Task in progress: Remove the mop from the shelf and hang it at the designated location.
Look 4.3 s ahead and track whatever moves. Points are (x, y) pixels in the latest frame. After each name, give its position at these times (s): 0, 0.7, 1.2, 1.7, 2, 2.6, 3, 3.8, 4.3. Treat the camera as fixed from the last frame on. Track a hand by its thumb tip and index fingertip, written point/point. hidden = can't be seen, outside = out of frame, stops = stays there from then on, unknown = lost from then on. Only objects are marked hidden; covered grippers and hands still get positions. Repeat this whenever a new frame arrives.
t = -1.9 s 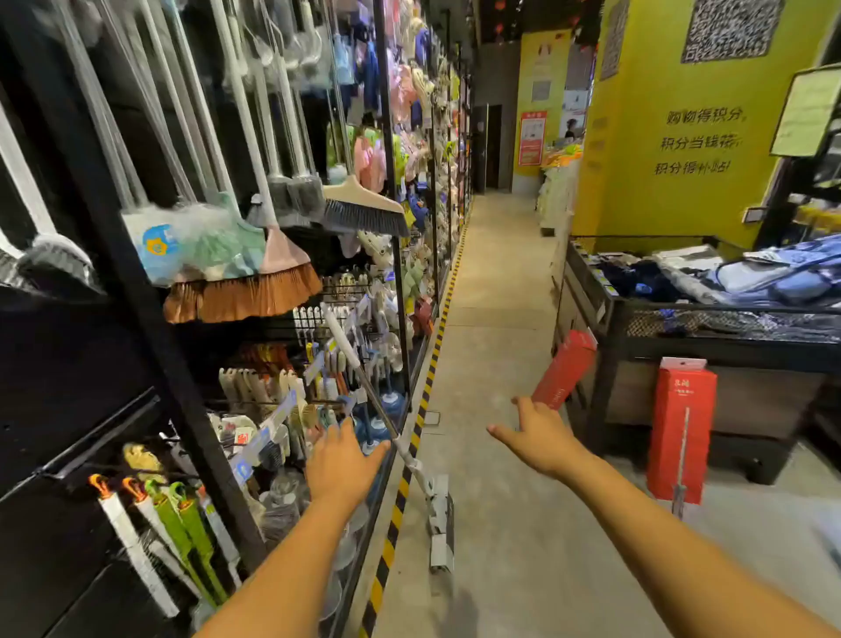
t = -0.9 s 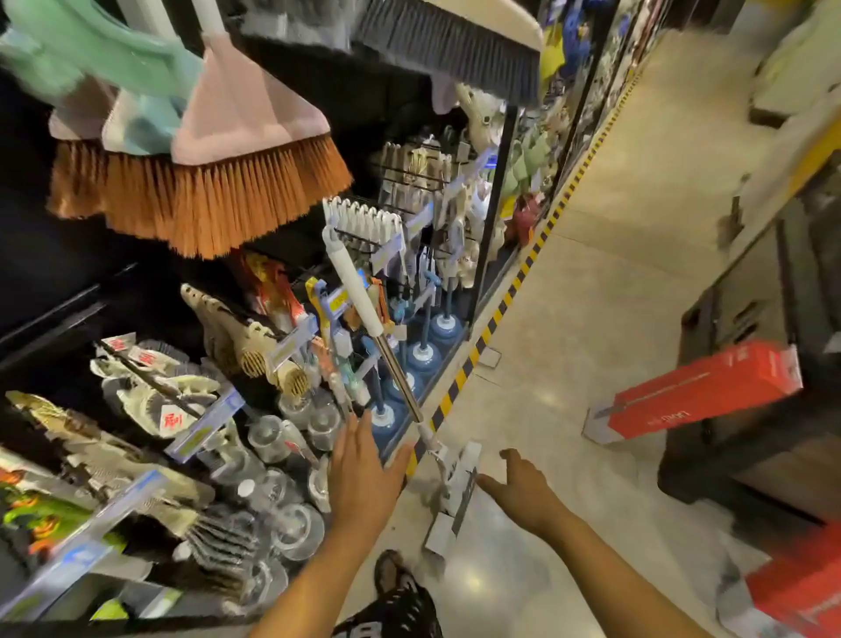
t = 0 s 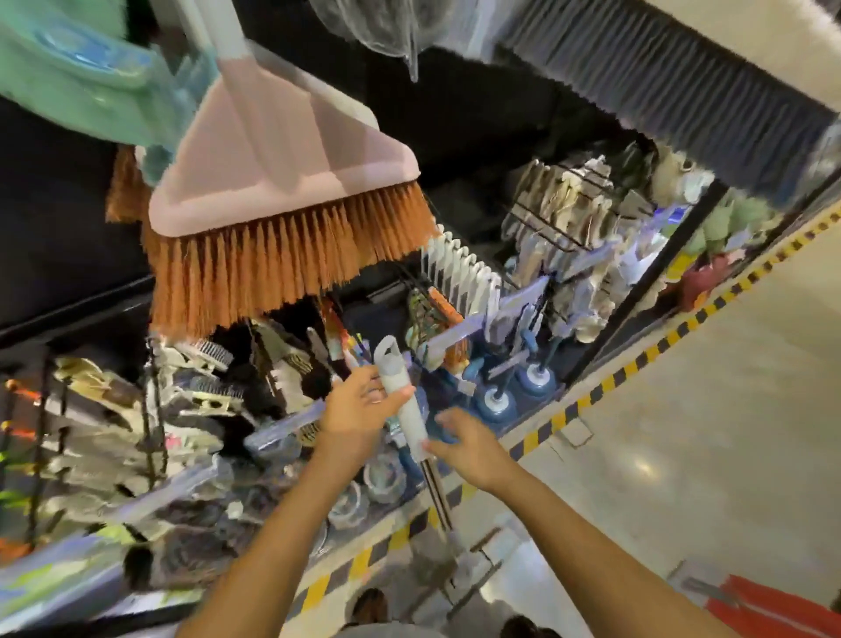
white sponge mop with steel pole: (435, 489) (453, 538) outside outside hidden hidden hidden hidden hidden
left hand: (405, 392)/(400, 382) (476, 498)/(482, 487) unknown
right hand: (422, 439)/(433, 422) (472, 527)/(458, 513) outside unknown

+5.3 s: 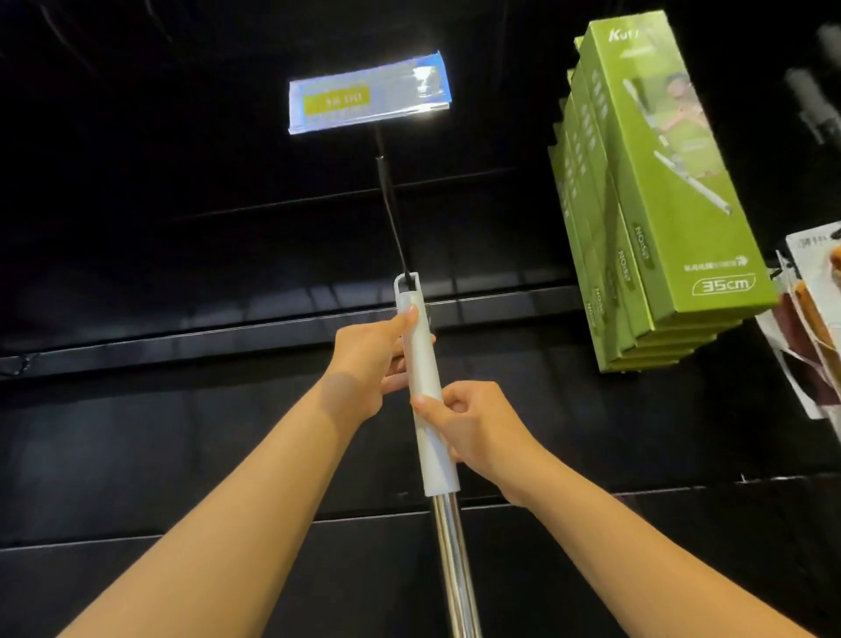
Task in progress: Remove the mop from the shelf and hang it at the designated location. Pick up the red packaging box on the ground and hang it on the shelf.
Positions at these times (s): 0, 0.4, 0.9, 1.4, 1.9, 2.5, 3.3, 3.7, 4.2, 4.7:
white sponge mop with steel pole: (449, 539) (441, 571) outside outside outside outside outside hidden hidden hidden
left hand: (419, 312)/(417, 324) (421, 346)/(419, 355) (423, 355)/(421, 367) (433, 403)/(424, 426) outside unknown
right hand: (412, 393)/(422, 412) (410, 413)/(430, 439) (418, 421)/(433, 435) (425, 453)/(442, 464) outside unknown

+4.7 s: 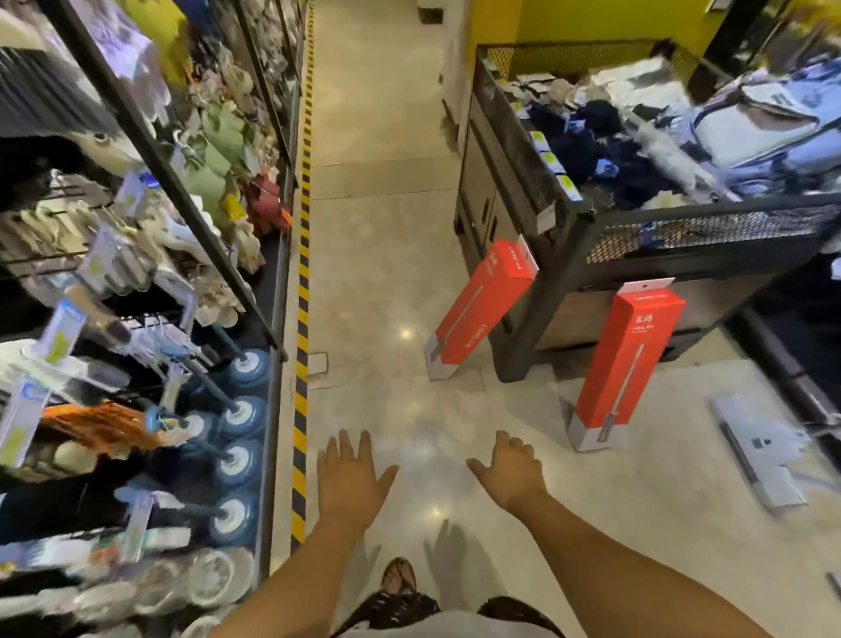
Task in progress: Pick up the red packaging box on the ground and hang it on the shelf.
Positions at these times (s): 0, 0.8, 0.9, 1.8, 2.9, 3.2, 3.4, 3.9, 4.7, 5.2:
long red mop box: (480, 309) (480, 309) (480, 309) (487, 312) (468, 329) (470, 352) (486, 381) (537, 504) outside outside
left hand: (396, 458)/(362, 424) (443, 275)/(424, 258) (454, 252)/(437, 236) (506, 237)/(500, 232) (485, 256)/(487, 258) (490, 273)/(499, 281) (512, 301)/(525, 311) (558, 436)/(643, 462) outside unknown
right hand: (470, 455)/(500, 435) (494, 286)/(518, 291) (506, 269)/(529, 279) (497, 260)/(528, 282) (467, 277)/(492, 288) (472, 296)/(496, 314) (490, 323)/(514, 344) (568, 440)/(600, 500) outside unknown

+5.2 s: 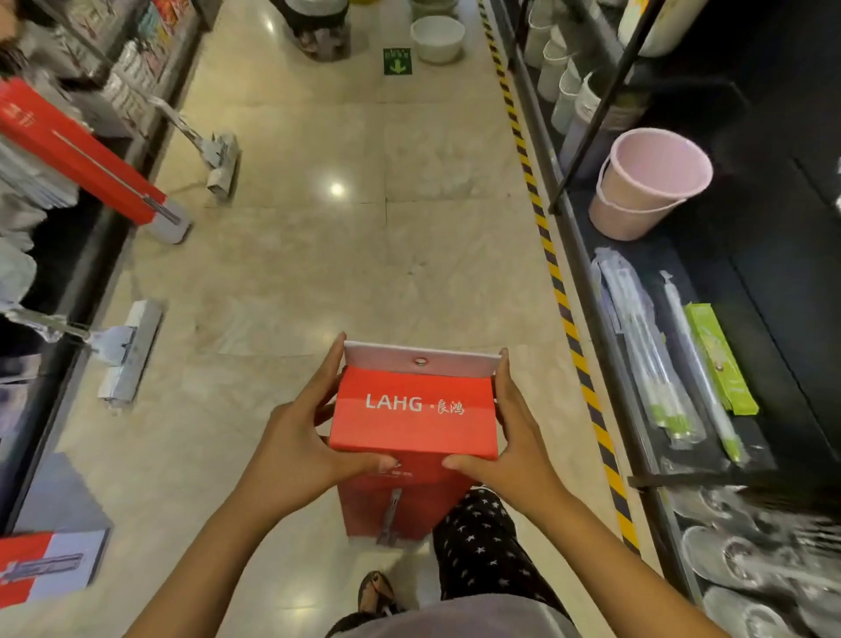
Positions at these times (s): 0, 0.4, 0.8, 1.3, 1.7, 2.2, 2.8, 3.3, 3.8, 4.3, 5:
long red mop box: (411, 447) (527, 215) (580, 102) outside outside outside outside outside outside outside outside
left hand: (394, 467)/(338, 329) (518, 232)/(475, 116) (566, 115)/(543, 14) (568, 14)/outside outside outside outside outside outside outside outside
right hand: (440, 459)/(508, 340) (559, 217)/(606, 142) (605, 90)/(656, 39) outside outside outside outside outside unknown

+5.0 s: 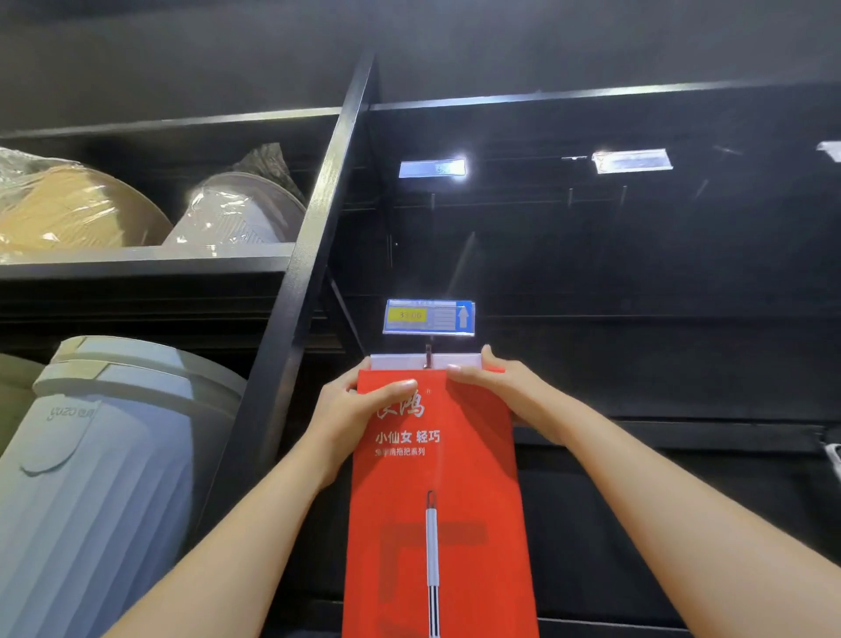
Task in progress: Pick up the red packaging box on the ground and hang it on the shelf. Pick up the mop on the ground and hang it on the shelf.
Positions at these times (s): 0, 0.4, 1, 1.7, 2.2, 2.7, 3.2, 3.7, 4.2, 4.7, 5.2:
long red mop box: (438, 513) (408, 571) outside (478, 631) (483, 635) outside outside hidden hidden hidden hidden
left hand: (418, 389)/(409, 370) (407, 431)/(371, 396) (410, 502)/(361, 449) (424, 516)/(393, 479) (417, 524)/(388, 486) outside outside unknown
right hand: (446, 365)/(485, 338) (435, 467)/(473, 412) (457, 554)/(511, 501) (468, 555)/(499, 517) (465, 565)/(499, 526) outside unknown

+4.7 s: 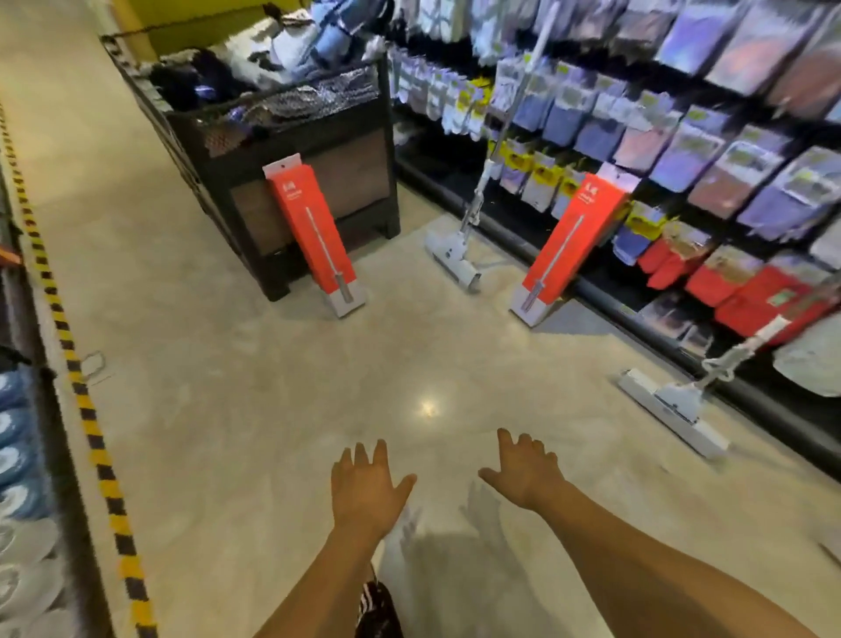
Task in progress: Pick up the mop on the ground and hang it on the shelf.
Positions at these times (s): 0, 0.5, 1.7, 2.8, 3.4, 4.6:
sponge mop with grey hanging loop: (765, 334) (765, 334) (765, 334) (761, 325) (744, 338) (754, 475)
left hand: (413, 466)/(378, 431) (440, 373)/(426, 342) (768, 254)/(746, 240) outside outside outside
right hand: (479, 465)/(503, 431) (497, 401)/(533, 392) (833, 299)/outside outside outside outside

